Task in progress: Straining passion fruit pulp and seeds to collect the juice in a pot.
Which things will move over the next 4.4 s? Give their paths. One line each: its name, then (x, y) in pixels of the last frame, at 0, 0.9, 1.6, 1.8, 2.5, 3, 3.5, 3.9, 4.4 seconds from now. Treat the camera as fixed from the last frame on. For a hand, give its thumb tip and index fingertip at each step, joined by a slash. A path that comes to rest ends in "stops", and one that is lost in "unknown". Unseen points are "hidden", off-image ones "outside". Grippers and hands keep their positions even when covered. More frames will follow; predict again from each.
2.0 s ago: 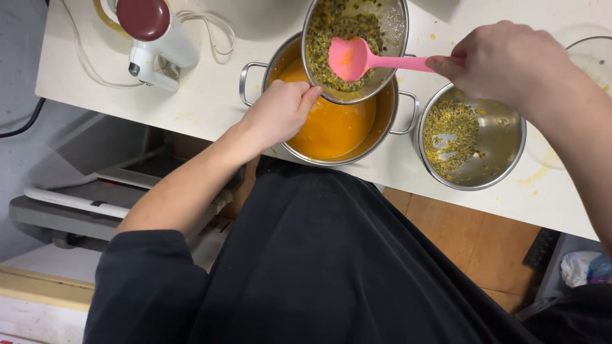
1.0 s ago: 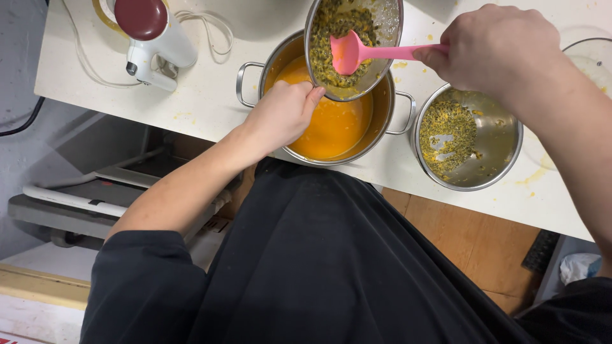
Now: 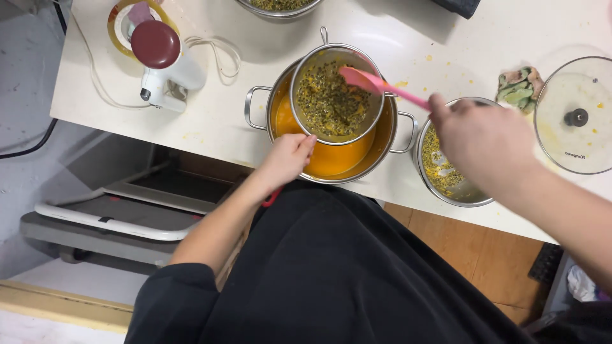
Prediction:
metal mesh strainer with red handle: (336, 97) (339, 88) (327, 80) (331, 84) (333, 90) (340, 87) (340, 64) (341, 67) (329, 63)
pink silicone spatula: (387, 88) (376, 89) (369, 84) (359, 96) (354, 91) (361, 94) (360, 60) (361, 61) (380, 79)
left hand: (314, 135)/(308, 156) (320, 129)/(313, 149) (303, 119)/(296, 140) (307, 121)/(299, 143) (313, 131)/(305, 153) (316, 125)/(308, 145) (312, 106)/(301, 124) (313, 109)/(301, 126) (304, 105)/(296, 123)
right hand: (441, 121)/(442, 102) (408, 107)/(417, 106) (399, 90)/(410, 93) (408, 100)/(415, 99) (391, 105)/(397, 106) (397, 99)/(403, 98) (403, 67)/(409, 63) (403, 68)/(409, 64) (428, 72)/(440, 75)

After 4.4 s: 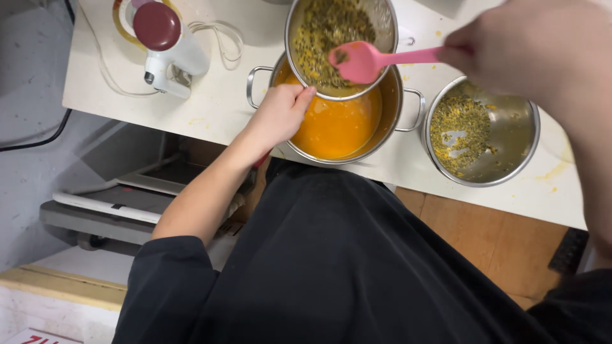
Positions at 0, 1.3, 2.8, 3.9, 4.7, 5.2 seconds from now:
metal mesh strainer with red handle: (340, 45) (339, 58) (337, 68) (335, 67) (329, 40) (336, 40)
pink silicone spatula: (394, 58) (367, 60) (384, 70) (358, 63) (353, 63) (361, 47)
left hand: (314, 90)/(307, 109) (317, 101)/(306, 117) (315, 111)/(307, 133) (315, 109)/(307, 130) (304, 87)/(295, 108) (306, 82)/(294, 102)
right hand: (447, 48)/(460, 52) (408, 61)/(408, 59) (414, 63)/(431, 66) (385, 74)/(395, 74) (391, 73)/(405, 75) unknown

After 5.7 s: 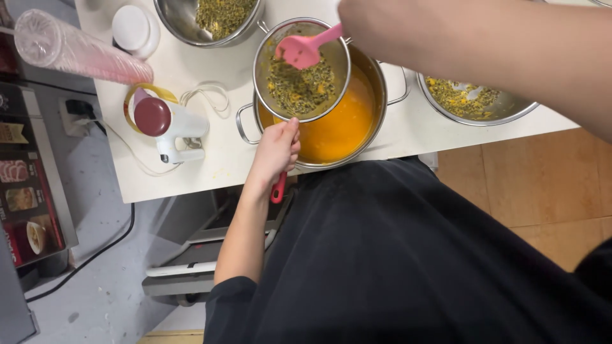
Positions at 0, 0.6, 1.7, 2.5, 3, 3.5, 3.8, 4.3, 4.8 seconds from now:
metal mesh strainer with red handle: (301, 73) (316, 72) (301, 70) (292, 62) (285, 65) (301, 79) (312, 75) (303, 84) (303, 86)
pink silicone spatula: (318, 40) (341, 77) (322, 67) (318, 68) (316, 69) (335, 78) (331, 78) (327, 81) (338, 85)
left hand: (294, 118)/(292, 141) (306, 119)/(302, 141) (294, 114)/(294, 137) (280, 109)/(280, 133) (279, 113)/(279, 135) (293, 123)/(291, 143) (299, 122)/(294, 143) (299, 128)/(297, 149) (297, 128)/(296, 149)
right hand: (395, 23)/(401, 11) (374, 66)/(378, 65) (353, 63)/(367, 54) unknown

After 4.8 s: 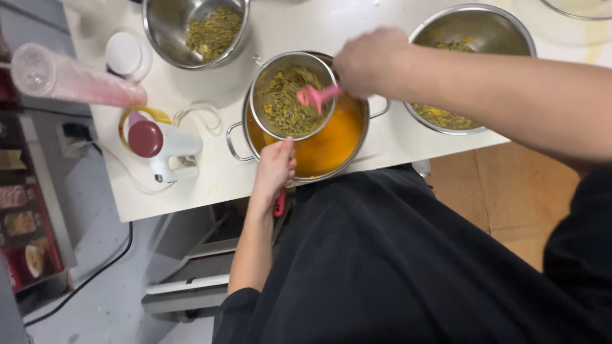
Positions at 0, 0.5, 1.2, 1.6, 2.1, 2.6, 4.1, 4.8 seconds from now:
metal mesh strainer with red handle: (293, 98) (290, 101) (312, 105) (314, 104) (298, 107) (278, 81) (284, 89) (258, 96)
pink silicone spatula: (325, 95) (323, 84) (329, 94) (328, 109) (324, 96) (301, 79) (340, 88) (373, 108)
left hand: (290, 139)/(291, 158) (289, 142)/(289, 161) (303, 143)/(301, 161) (306, 143)/(304, 162) (294, 145)/(292, 163) (273, 125)/(271, 146) (277, 130)/(275, 151) (253, 136)/(253, 156)
right hand: (345, 89)/(351, 82) (351, 87)/(364, 76) (361, 92)/(371, 88) (360, 101)/(366, 93) (351, 90)/(360, 82) (347, 69)/(355, 69) (394, 95)/(370, 85) (432, 127)/(411, 110)

